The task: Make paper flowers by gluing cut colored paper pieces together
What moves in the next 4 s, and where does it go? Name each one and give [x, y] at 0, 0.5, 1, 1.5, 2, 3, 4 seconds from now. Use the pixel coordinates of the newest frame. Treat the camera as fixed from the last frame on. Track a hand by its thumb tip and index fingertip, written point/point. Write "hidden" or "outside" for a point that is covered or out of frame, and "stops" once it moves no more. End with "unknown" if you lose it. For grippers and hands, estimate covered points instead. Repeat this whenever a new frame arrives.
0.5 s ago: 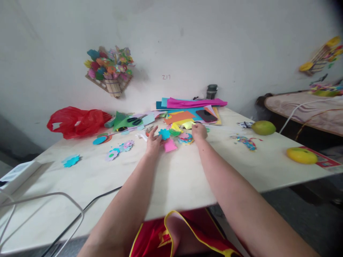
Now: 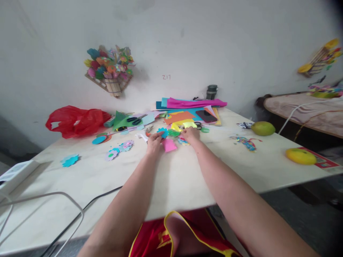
turquoise paper flower cutout: [163, 133] [163, 133] [163, 133] [163, 130] [172, 127] stops
left hand: [162, 136]/[164, 132] [165, 135]/[165, 133] [165, 135]/[165, 133] [167, 134]/[166, 131] [176, 136]/[178, 131] [177, 132]/[177, 132] [176, 130]/[174, 126]

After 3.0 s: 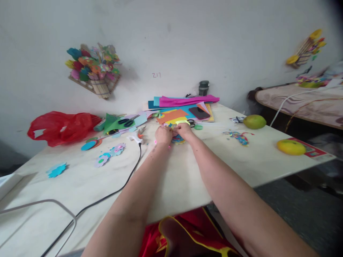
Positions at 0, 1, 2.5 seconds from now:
turquoise paper flower cutout: [168, 126] [165, 126] [158, 135]
left hand: [170, 131]/[171, 132] [168, 130]/[166, 126] [159, 132]/[155, 136]
right hand: [174, 130]/[174, 132] [175, 124]/[177, 126] [168, 129]/[170, 130]

